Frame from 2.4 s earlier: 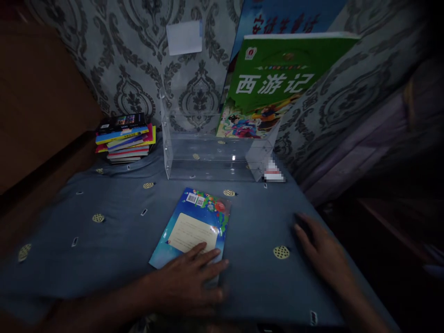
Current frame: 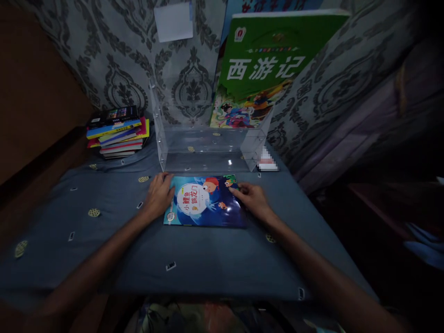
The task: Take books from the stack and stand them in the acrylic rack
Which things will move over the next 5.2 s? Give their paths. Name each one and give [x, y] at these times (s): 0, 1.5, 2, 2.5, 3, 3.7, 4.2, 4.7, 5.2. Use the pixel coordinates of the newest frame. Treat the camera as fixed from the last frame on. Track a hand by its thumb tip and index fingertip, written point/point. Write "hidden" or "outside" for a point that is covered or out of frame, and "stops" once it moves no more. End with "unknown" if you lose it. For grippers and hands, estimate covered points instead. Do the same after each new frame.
blue picture book with carp cover: [205, 200] [204, 199] [203, 201] [209, 222] [201, 210] [202, 206] [202, 205] [203, 206] [199, 205]
left hand: [173, 187]/[176, 178] [174, 188]/[178, 178] [176, 188]/[180, 179] [205, 191]/[210, 185] [213, 187]/[219, 180] [187, 187]/[191, 178] [181, 186]/[186, 178] [184, 188]/[188, 180] [234, 265]/[245, 240]
right hand: [228, 187]/[235, 193] [191, 193]/[188, 180] [221, 190]/[218, 178] [232, 246]/[235, 220] [219, 242]/[223, 221] [216, 234]/[222, 219] [194, 190]/[194, 175] [207, 186]/[205, 174] [207, 186]/[205, 174]

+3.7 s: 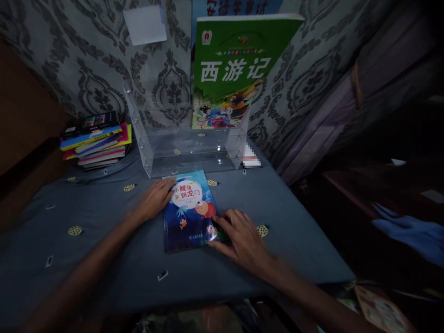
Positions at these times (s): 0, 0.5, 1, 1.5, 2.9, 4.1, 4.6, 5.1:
left hand: [175, 192]/[178, 182] [169, 191]/[173, 182] [171, 193]/[175, 184] [225, 266]/[235, 238] [223, 244]/[232, 235] [227, 266]/[236, 239] [199, 224]/[205, 206] [180, 198]/[182, 188]
right hand: [206, 237]/[211, 220] [182, 193]/[181, 178] [195, 189]/[192, 177] [194, 188]/[193, 177] [198, 189]/[194, 177] [197, 190]/[195, 177] [200, 191]/[197, 180] [206, 222]/[200, 203]

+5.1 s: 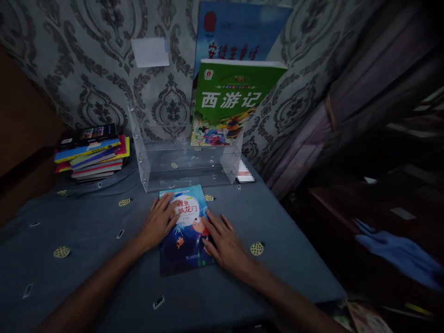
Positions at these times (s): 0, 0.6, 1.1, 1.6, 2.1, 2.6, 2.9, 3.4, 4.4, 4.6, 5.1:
right hand: [203, 240]/[198, 219] [196, 226]/[194, 208] [195, 223]/[193, 205] [198, 221]/[193, 205] [198, 202]/[196, 190] [198, 205]/[196, 192] [199, 216]/[197, 199] [198, 219]/[197, 202] [197, 216]/[196, 200] [192, 211]/[188, 197] [194, 203]/[192, 190]

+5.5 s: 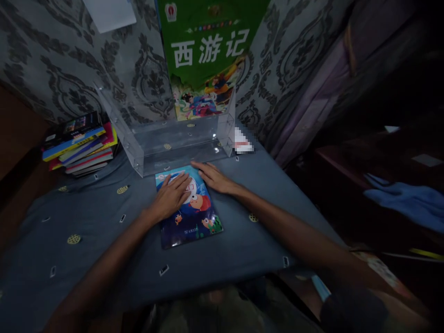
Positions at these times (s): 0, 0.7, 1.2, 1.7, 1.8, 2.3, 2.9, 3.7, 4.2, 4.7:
blue picture book with carp cover: [185, 203] [185, 201] [184, 204] [185, 212] [186, 212] [196, 186] [199, 191] [213, 20] [207, 43] [202, 58]
left hand: [190, 192]/[193, 180] [207, 234]/[220, 227] [171, 201]/[168, 186] [163, 190]/[164, 186] [166, 187]/[168, 186] [154, 155]/[171, 159] [175, 198]/[180, 182] [170, 54]/outside unknown
right hand: [197, 173]/[188, 164] [194, 179]/[188, 168] [197, 210]/[193, 194] [199, 214]/[194, 194] [199, 212]/[197, 191] [217, 168]/[219, 149] [221, 180]/[214, 169] [255, 14]/outside unknown

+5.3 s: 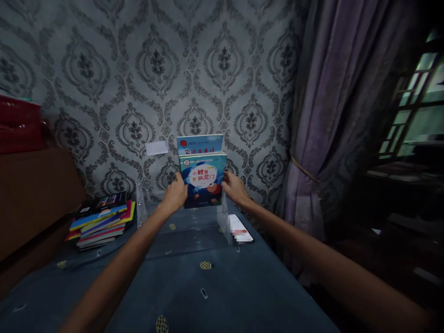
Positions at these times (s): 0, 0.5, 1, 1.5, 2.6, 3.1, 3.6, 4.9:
black book with colorful pictures: [101, 203] [101, 203] [101, 203] [101, 203] [101, 205] [102, 208] [103, 209] [101, 221]
left hand: [185, 185]/[180, 175] [182, 186]/[182, 179] [183, 185]/[182, 179] [181, 190]/[180, 181] [120, 204]/[115, 201] [118, 215]/[112, 208] [111, 219]/[113, 213] [104, 245]/[113, 226]
right hand: [224, 182]/[219, 176] [222, 185]/[217, 185] [222, 187]/[217, 183] [222, 191]/[218, 180] [202, 276]/[194, 281] [202, 277]/[194, 283] stops

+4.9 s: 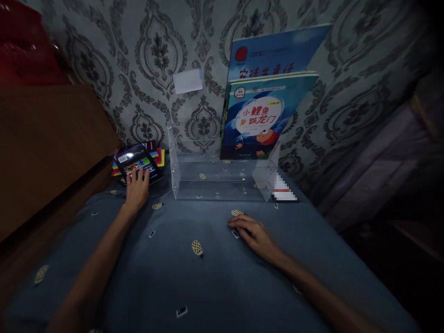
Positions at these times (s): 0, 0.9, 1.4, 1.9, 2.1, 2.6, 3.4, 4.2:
black book with colorful pictures: [137, 165] [151, 207] [153, 223] [165, 243] [183, 245] [226, 240] [231, 239] [230, 239]
left hand: [144, 185]/[148, 170] [140, 228]/[158, 210] [153, 202]/[151, 192] [167, 220]/[168, 208] [183, 222]/[184, 210] [221, 218]/[219, 206] [198, 210]/[206, 202] [205, 215]/[209, 211]
right hand: [237, 227]/[226, 228] [237, 227]/[226, 228] [237, 227]/[226, 228] [237, 227]/[227, 227] [238, 226]/[227, 223] [243, 221]/[232, 211] [201, 230]/[198, 214] [237, 219]/[227, 210]

